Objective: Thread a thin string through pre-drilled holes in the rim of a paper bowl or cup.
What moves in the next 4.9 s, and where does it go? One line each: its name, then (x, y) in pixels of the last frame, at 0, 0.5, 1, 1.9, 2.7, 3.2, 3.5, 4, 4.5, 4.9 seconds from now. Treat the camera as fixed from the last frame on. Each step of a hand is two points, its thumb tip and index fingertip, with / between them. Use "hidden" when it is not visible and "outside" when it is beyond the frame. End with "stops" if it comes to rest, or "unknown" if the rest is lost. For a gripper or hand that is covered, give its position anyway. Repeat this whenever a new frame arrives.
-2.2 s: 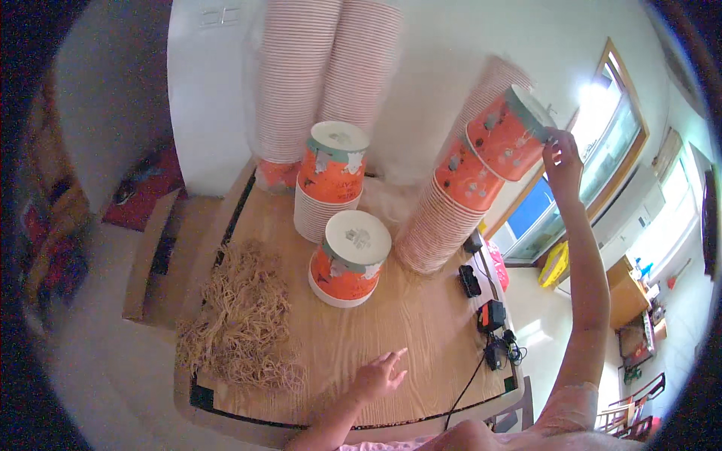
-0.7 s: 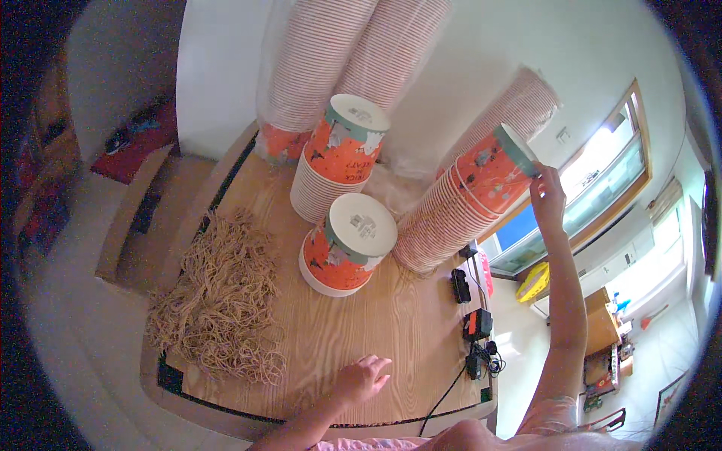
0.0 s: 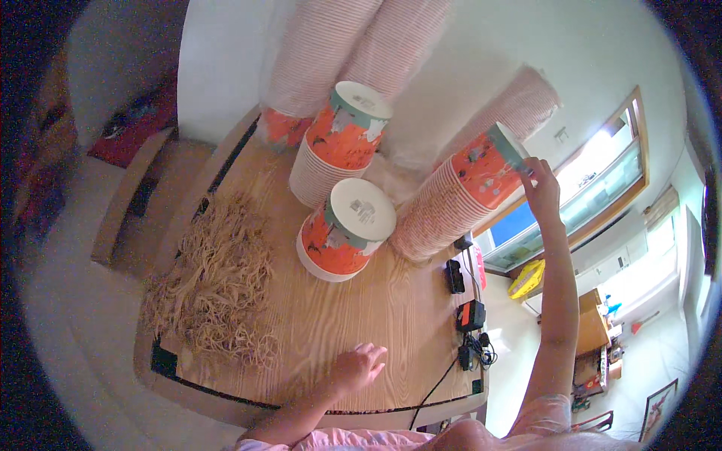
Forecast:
orange paper bucket with green base band: (347, 227) (347, 227) (347, 227) (347, 227) (359, 243) (360, 236) (361, 233) (362, 225) (335, 217) (372, 192)
left hand: (384, 366)/(383, 351) (382, 364)/(381, 351) (381, 359)/(381, 346) (340, 299)/(327, 283) (330, 296)/(324, 282) (322, 291)/(320, 277) (325, 293)/(324, 274) (328, 294)/(332, 274) (333, 298)/(338, 283) (331, 304)/(336, 286)
right hand: (522, 172)/(526, 162) (512, 174)/(524, 161) (500, 177)/(518, 157) (372, 247)/(369, 250) (384, 270)/(381, 268) (384, 264)/(381, 257) (387, 261)/(383, 258) (392, 253)/(388, 252) (388, 241)/(384, 240) (413, 239)/(408, 237)

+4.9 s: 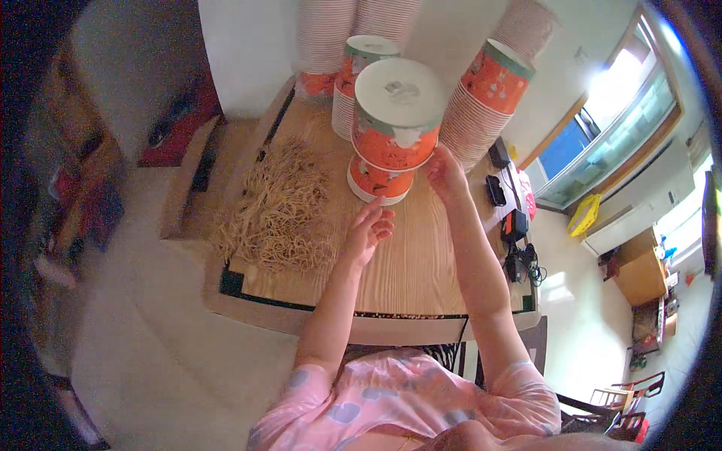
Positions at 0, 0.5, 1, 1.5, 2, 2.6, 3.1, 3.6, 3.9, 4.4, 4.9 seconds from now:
orange paper bucket with green base band: (396, 115) (418, 323) (410, 312) (430, 261) (423, 269) (421, 269) (420, 268) (420, 268) (421, 266) (422, 267) (445, 274)
left hand: (375, 212)/(380, 200) (355, 297)/(358, 281) (362, 279)/(369, 274) (321, 274)/(320, 270) (298, 261)/(295, 260) (304, 232)/(298, 234) (304, 228)/(304, 227) (318, 214)/(315, 212) (316, 227)/(315, 224) (327, 230)/(329, 227) (396, 231)/(396, 226)
right hand: (437, 146)/(432, 145) (484, 311)/(484, 316) (466, 298)/(470, 294) (467, 299)/(467, 293) (476, 267)/(482, 257) (451, 268)/(454, 260) (450, 267)/(452, 261) (447, 268)/(451, 261) (443, 268)/(452, 259) (443, 269)/(452, 261) (456, 247)/(462, 230)

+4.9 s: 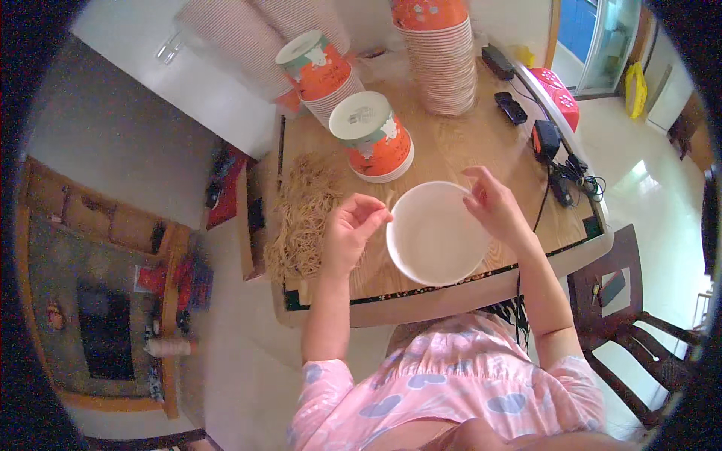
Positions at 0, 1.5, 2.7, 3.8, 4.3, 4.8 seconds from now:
orange paper bucket with green base band: (438, 233) (438, 233) (438, 233) (428, 250) stops
thin tan string: (378, 231) (459, 254) (469, 236) (460, 219) stops
left hand: (383, 213)/(381, 208) (443, 263)/(445, 252) (462, 237)/(460, 239) (451, 222)/(448, 220) stops
right hand: (467, 198)/(468, 175) (472, 261)/(476, 256) (473, 244)/(476, 235) (469, 222)/(463, 218) (465, 220)/(459, 217) (462, 222)/(457, 217)

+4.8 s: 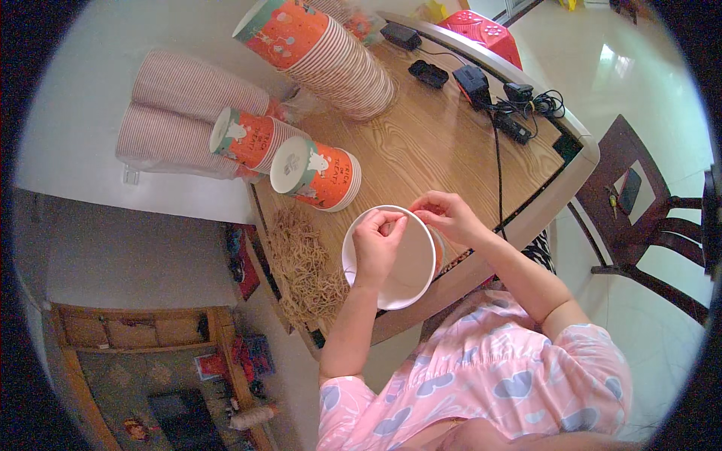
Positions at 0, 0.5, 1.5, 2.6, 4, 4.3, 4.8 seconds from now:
orange paper bucket with green base band: (390, 257) (391, 256) (373, 206) (396, 190) (401, 194) stops
thin tan string: (411, 214) (416, 214) (411, 238) (427, 238) (431, 239) (431, 239) (425, 244)
left hand: (404, 221)/(400, 220) (407, 221)/(403, 217) (409, 242)/(403, 237) (422, 235)/(427, 233) (430, 250)/(423, 257) (433, 257)/(425, 261) (417, 261)/(425, 254)
right hand: (416, 215)/(411, 212) (418, 206)/(417, 209) (417, 237)/(417, 234) (443, 246)/(443, 245) (441, 238)/(441, 238) (443, 237)/(441, 236) (438, 240)/(438, 241)

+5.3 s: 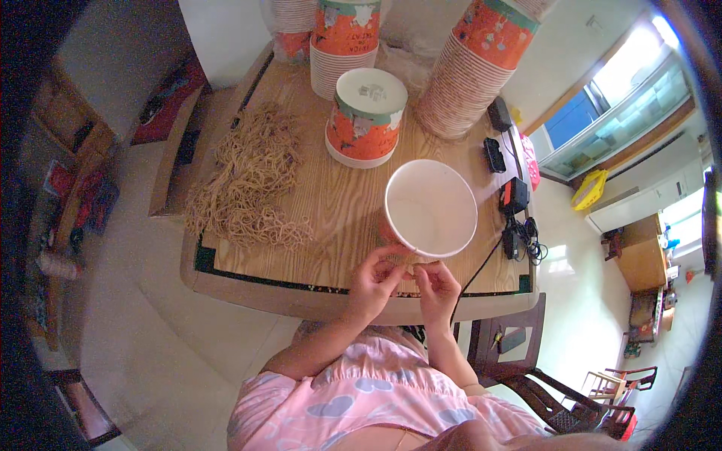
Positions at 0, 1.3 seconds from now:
left hand: (400, 263)/(401, 256) (389, 243)/(411, 277)

